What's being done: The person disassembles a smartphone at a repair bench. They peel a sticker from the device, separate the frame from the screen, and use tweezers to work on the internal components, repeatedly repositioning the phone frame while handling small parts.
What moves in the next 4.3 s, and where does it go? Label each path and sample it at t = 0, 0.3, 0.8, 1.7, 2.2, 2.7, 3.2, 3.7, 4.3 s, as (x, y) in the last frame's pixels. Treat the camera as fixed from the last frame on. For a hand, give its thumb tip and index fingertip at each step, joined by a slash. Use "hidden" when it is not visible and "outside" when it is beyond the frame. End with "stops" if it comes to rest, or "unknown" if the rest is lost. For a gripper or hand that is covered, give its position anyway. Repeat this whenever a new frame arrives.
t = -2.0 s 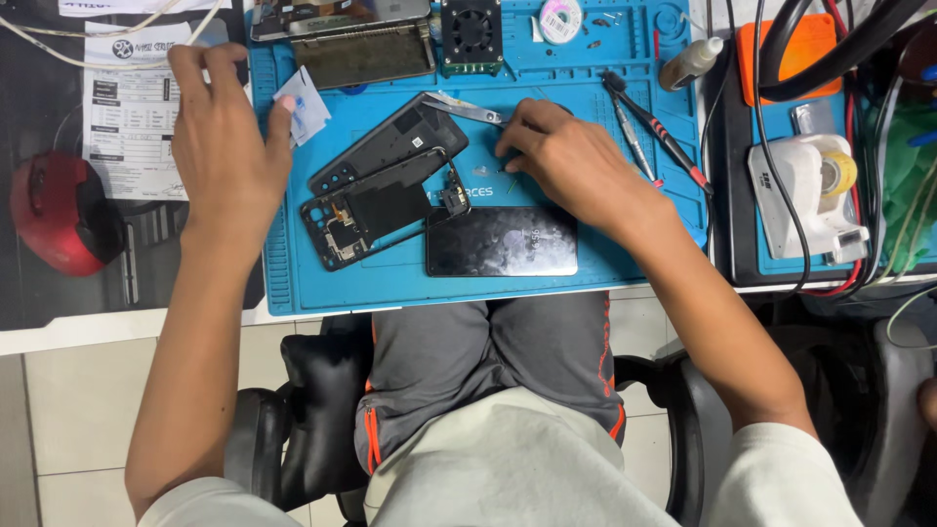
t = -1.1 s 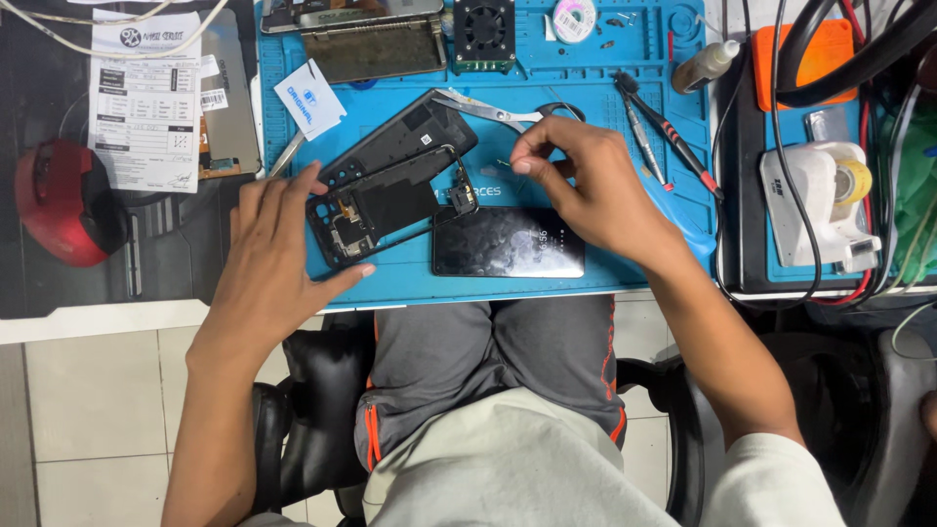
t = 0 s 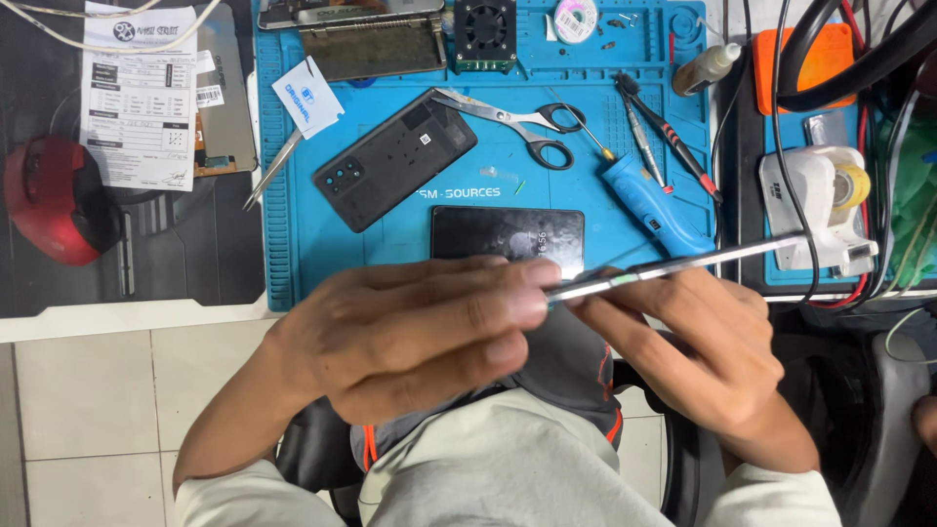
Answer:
black phone mid-frame: (637, 275) (678, 282) (409, 68) (243, 34) (306, 72) (415, 156) (362, 263) (364, 258) (369, 239)
small green side-button strip: (624, 278) (631, 346) (599, 272) (566, 195) stops
black and red cleaning brush: (668, 135) (668, 135) (668, 135) hidden hidden (458, 267) (410, 350) (416, 337) (416, 328)
left hand: (505, 354)/(520, 331) (489, 364)/(497, 337) (372, 154)/(319, 52) (258, 109)/(134, 19) (318, 168)/(192, 99) (368, 261)/(291, 230) (353, 348)/(262, 336) (363, 335)/(288, 330) (368, 318)/(288, 292)
right hand: (594, 320)/(589, 288) (656, 319)/(667, 316) (591, 203)/(592, 192) unknown

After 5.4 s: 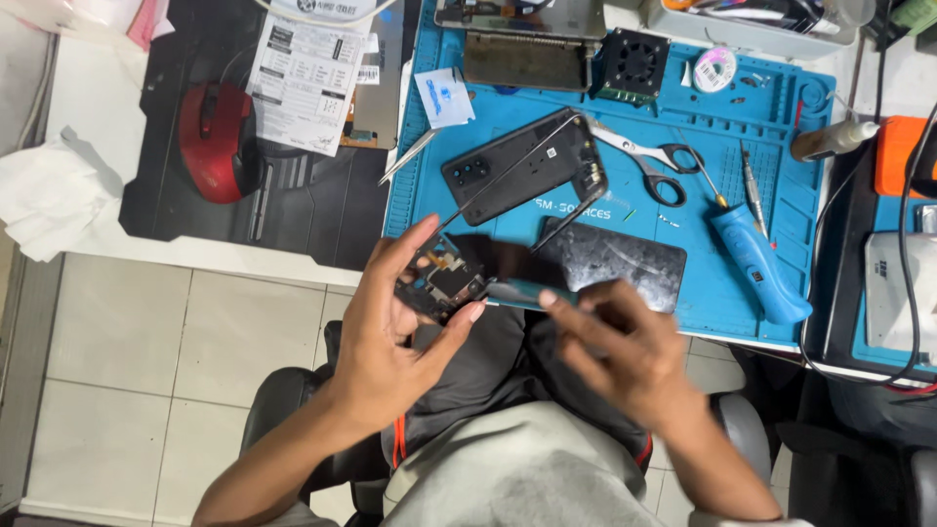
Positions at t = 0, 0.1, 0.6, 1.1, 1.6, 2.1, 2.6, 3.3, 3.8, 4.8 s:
black phone mid-frame: (501, 242) (513, 245) (545, 265) (555, 265) (561, 269) (535, 264) (555, 262) (579, 259) (604, 260) (602, 229)
black and red cleaning brush: (574, 300) (586, 297) (590, 300) (629, 287) (618, 299) (579, 298) (585, 298) (636, 278) (616, 294) (656, 254)
left hand: (477, 311)/(435, 215) (477, 312)/(450, 212) (476, 320)/(494, 214) (474, 325)/(495, 228) (478, 327)/(497, 236) (450, 330)/(461, 234) (453, 320)/(483, 245) (450, 303)/(485, 251) (472, 290)/(506, 249) (476, 281)/(514, 243)
right hand: (564, 325)/(549, 290) (577, 321)/(557, 290) (616, 302)/(565, 291) (622, 301)/(588, 287) (619, 308)/(599, 299) (591, 307)/(545, 290) (592, 313)/(555, 291) (619, 300)/(596, 273) (599, 312)/(574, 285) (644, 269)/(638, 234)

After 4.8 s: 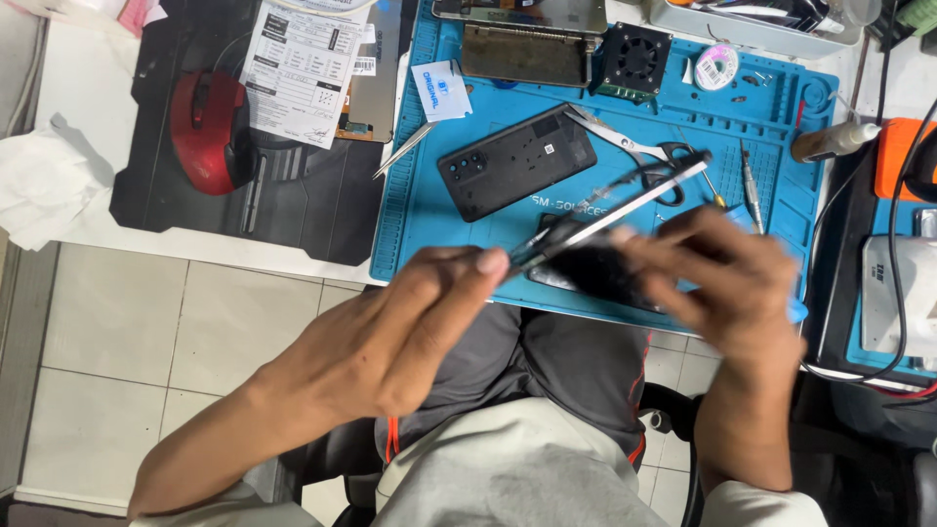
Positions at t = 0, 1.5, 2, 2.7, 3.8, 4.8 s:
black phone mid-frame: (586, 231) (610, 246) (566, 228) (656, 167) (699, 246) (680, 221)
small green side-button strip: hidden (683, 222) (683, 222) hidden (659, 309) (657, 271)
black and red cleaning brush: (644, 256) (806, 177) stops
left hand: (458, 281)/(493, 246) (514, 299)/(543, 289) (515, 283)/(508, 263) (594, 251)/(572, 112) (617, 324)/(629, 194) (633, 295)/(577, 255)
right hand: (633, 270)/(628, 235) (566, 264)/(562, 248) (593, 230)/(571, 227) (681, 238)/(674, 226) (692, 299)/(700, 289) (665, 295)/(669, 278)

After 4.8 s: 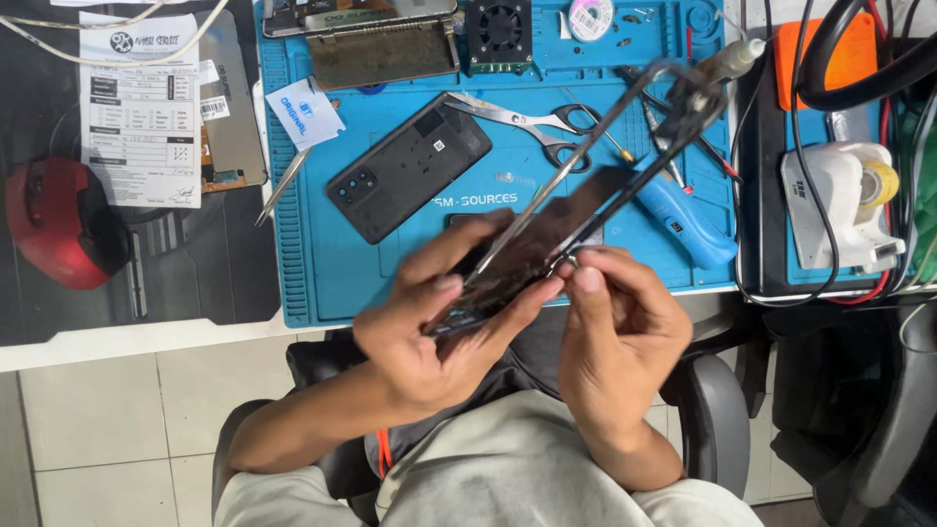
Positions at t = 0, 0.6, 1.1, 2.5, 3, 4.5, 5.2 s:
black phone mid-frame: (564, 212) (508, 211) (502, 226) (468, 230) (462, 233) (465, 246) (471, 261)
small green side-button strip: (570, 259) (543, 247) (528, 236) (538, 238) (535, 238) (544, 246) (545, 253)
left hand: (544, 297)/(453, 284) (516, 296)/(483, 295) (531, 326)/(498, 315) (525, 258)/(523, 223) (530, 243)/(527, 223) (545, 287)/(535, 242) (532, 247)/(539, 223)
right hand: (587, 279)/(588, 260) (546, 254)/(541, 245) (535, 247)/(532, 242) (550, 250)/(554, 238) (548, 255)/(552, 239) (552, 261)/(562, 245) (548, 269)/(560, 246)

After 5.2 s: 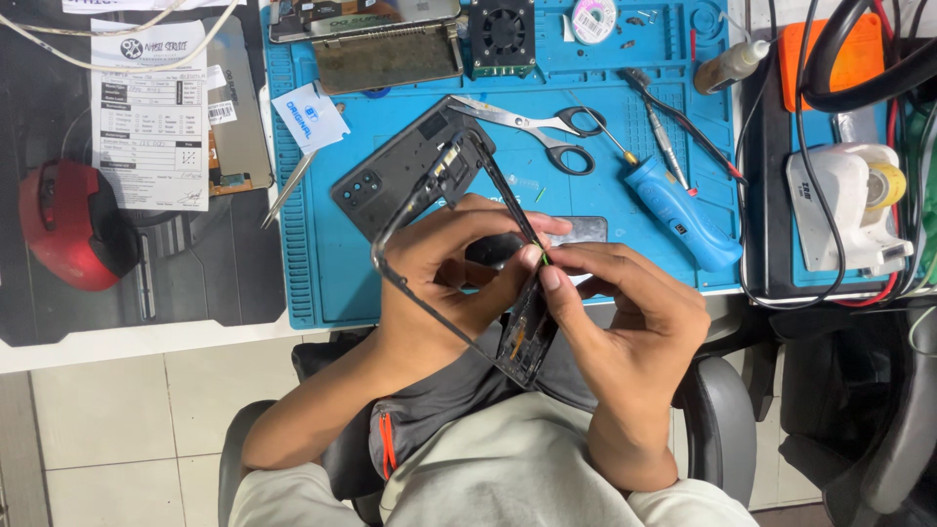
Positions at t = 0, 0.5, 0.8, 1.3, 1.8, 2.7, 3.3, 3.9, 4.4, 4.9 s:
black phone mid-frame: (471, 263) (458, 266) (458, 277) (456, 276) (472, 263) (511, 346) (509, 348) (514, 358) (517, 357) (510, 362)
small green side-button strip: (545, 256) (545, 250) (543, 253) (539, 244) (534, 227) (525, 291) (524, 284) (527, 293) (531, 301) (535, 309)
left hand: (532, 250)/(538, 226) (530, 248)/(525, 234) (531, 251)/(529, 234) (522, 243)/(506, 227) (493, 232)/(497, 213) (515, 314)/(515, 295) (507, 303)/(503, 308) (510, 311)/(512, 312) (528, 308)/(523, 312) (520, 318)/(516, 321)
right hand: (549, 272)/(561, 249) (551, 262)/(574, 252) (550, 265)/(575, 253) (556, 256)/(569, 239) (554, 242)/(558, 223) (545, 306)/(545, 281) (550, 280)/(539, 264) (562, 296)/(550, 275) (559, 307)/(550, 283) (566, 294)/(551, 276)

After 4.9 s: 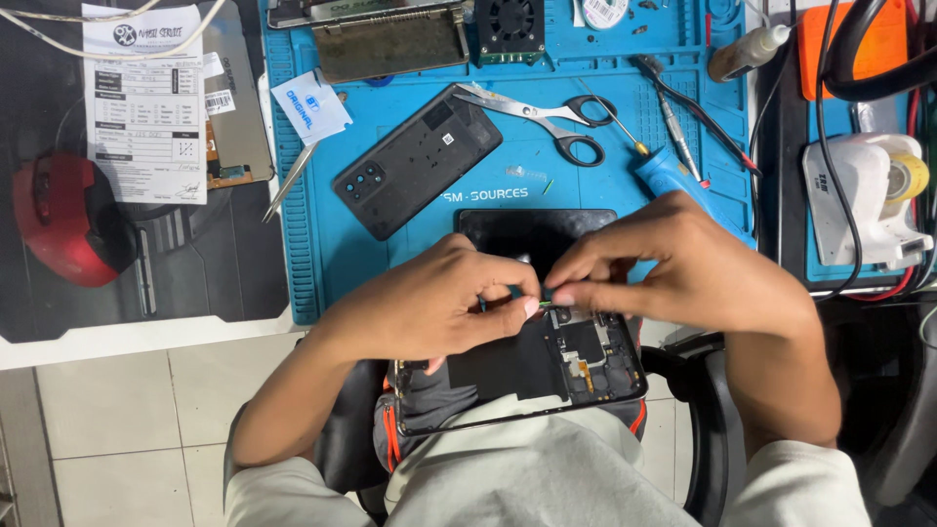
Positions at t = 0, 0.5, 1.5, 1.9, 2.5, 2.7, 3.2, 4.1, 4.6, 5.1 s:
black phone mid-frame: (520, 359) (479, 372) (510, 362) (514, 370) (539, 386) (537, 384) (550, 378) (530, 383) (517, 428) (512, 429)
small green side-button strip: (545, 305) (495, 315) hidden hidden hidden (536, 308) hidden hidden hidden hidden
metal tweezers: (288, 181) (288, 181) (699, 154) (693, 371) (667, 319) (680, 312) (713, 321) (658, 306) (684, 357) (675, 372)
left hand: (530, 314)/(525, 317) (487, 321)/(484, 328) (503, 334)/(483, 329) (513, 323)/(500, 313) (526, 329)/(515, 328) (533, 321)/(528, 319) (535, 325)/(527, 312) (534, 324)/(527, 307) (531, 359)/(518, 349) (524, 368)/(511, 351)
right hand: (577, 289)/(562, 271) (454, 139)/(448, 126) (737, 127)/(725, 99) (621, 356)/(642, 308) (667, 391)/(659, 246) (673, 385)/(667, 242) (693, 399)/(707, 255) (691, 400)/(666, 266) (614, 353)/(634, 311) (579, 377)/(585, 339)

